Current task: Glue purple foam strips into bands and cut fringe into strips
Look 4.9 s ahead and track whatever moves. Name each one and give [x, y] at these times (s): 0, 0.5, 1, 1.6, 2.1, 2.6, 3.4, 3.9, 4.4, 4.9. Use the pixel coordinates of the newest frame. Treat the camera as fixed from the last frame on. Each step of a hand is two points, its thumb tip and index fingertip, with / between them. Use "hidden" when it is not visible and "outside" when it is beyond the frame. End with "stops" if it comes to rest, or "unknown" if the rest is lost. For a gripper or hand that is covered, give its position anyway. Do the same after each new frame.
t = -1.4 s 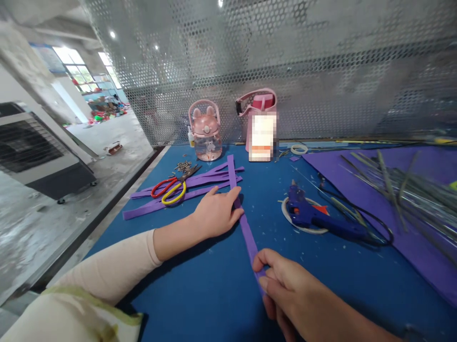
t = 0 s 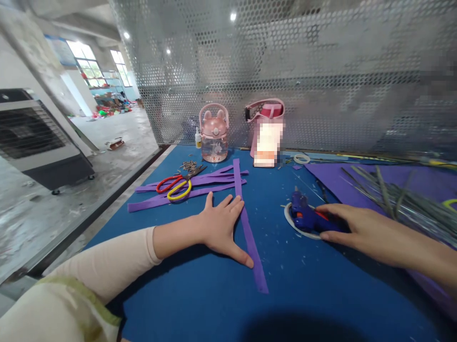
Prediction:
blue hot glue gun: [308, 216] [336, 195] [288, 210] [277, 210] [279, 213] [278, 216] [284, 226] [286, 233] [285, 230] [288, 232]
left hand: [256, 264]/[250, 201] [254, 208]/[244, 196] [264, 224]/[246, 188] [255, 240]/[249, 193] [259, 243]/[249, 198] [242, 207]/[241, 212] [243, 217]/[242, 210] [245, 223]/[243, 211] [244, 226]/[243, 212] [246, 232]/[244, 212]
right hand: [322, 229]/[313, 214] [319, 203]/[312, 202] [288, 214]/[289, 230] [279, 213]/[280, 227] [282, 214]/[274, 216] [284, 219]/[276, 224] [289, 231]/[283, 236] [293, 239]/[292, 248] [293, 233]/[291, 242] [295, 238]/[294, 247]

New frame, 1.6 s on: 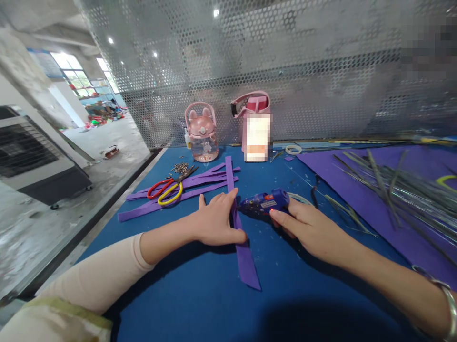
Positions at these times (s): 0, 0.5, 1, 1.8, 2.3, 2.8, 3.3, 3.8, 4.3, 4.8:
blue hot glue gun: [267, 204] [270, 208] [269, 211] [274, 221] [277, 227] [276, 225] [279, 227] [279, 229] [286, 240] [294, 254]
left hand: [247, 237]/[239, 189] [251, 241]/[240, 195] [234, 205]/[234, 209] [236, 215]/[234, 208] [237, 221]/[235, 208] [237, 224]/[235, 209] [238, 230]/[236, 210] [240, 234]/[237, 210] [239, 232]/[241, 235] [240, 239]/[243, 232]
right hand: [268, 208]/[271, 222] [271, 209]/[265, 211] [273, 213]/[268, 219] [278, 226]/[274, 231] [282, 234]/[284, 243] [282, 228]/[282, 237] [284, 233]/[286, 242] [284, 234]/[291, 245] [291, 251]/[278, 246] [296, 264]/[295, 264]

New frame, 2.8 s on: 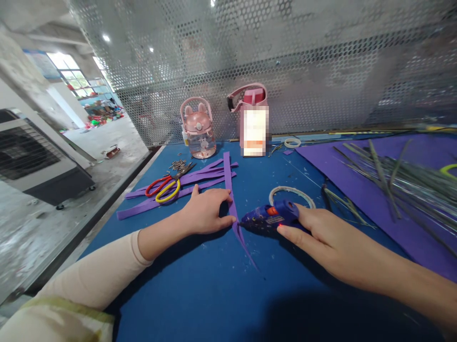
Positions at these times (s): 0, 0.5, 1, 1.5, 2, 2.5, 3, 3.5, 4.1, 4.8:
blue hot glue gun: [271, 219] [275, 221] [276, 224] [281, 233] [289, 245] [289, 250] [290, 256] [291, 263] [292, 274] [290, 274]
left hand: [234, 219]/[232, 204] [235, 225]/[233, 205] [236, 229]/[234, 206] [236, 226]/[238, 230] [236, 234]/[239, 227] [239, 242]/[240, 225] [241, 248]/[240, 247] [239, 255]/[242, 247] [240, 262]/[241, 246] [238, 254]/[241, 248]
right hand: [277, 221]/[278, 230] [279, 226]/[281, 235] [279, 227]/[286, 239] [285, 244]/[274, 240] [290, 257]/[290, 256] unknown

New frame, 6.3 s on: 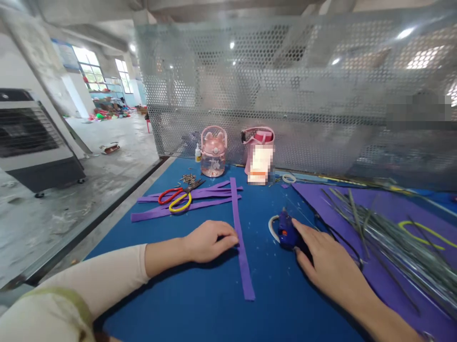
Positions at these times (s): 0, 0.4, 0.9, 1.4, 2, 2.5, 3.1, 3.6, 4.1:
blue hot glue gun: [288, 233] [293, 227] [294, 192] [297, 199] stops
long purple foam strip: [239, 236] [240, 234] [240, 234] [239, 239] [235, 226] [267, 236] [242, 246] [233, 243] [235, 246]
thin white tape ring: [283, 231] [285, 227] [289, 195] stops
left hand: [240, 244]/[241, 249] [231, 239]/[240, 234] [229, 236]/[239, 241] [217, 208]/[221, 207] [228, 220]/[230, 226] [255, 236]/[256, 238] [209, 246]/[206, 232] [218, 179]/[205, 159] [227, 162]/[219, 151]
right hand: [300, 244]/[291, 222] [282, 235]/[298, 211] [285, 200]/[295, 186] [220, 225]/[223, 204] [224, 275]/[224, 235] [293, 249]/[271, 234] [271, 244]/[277, 234] [235, 254]/[235, 219] [257, 226]/[264, 196]

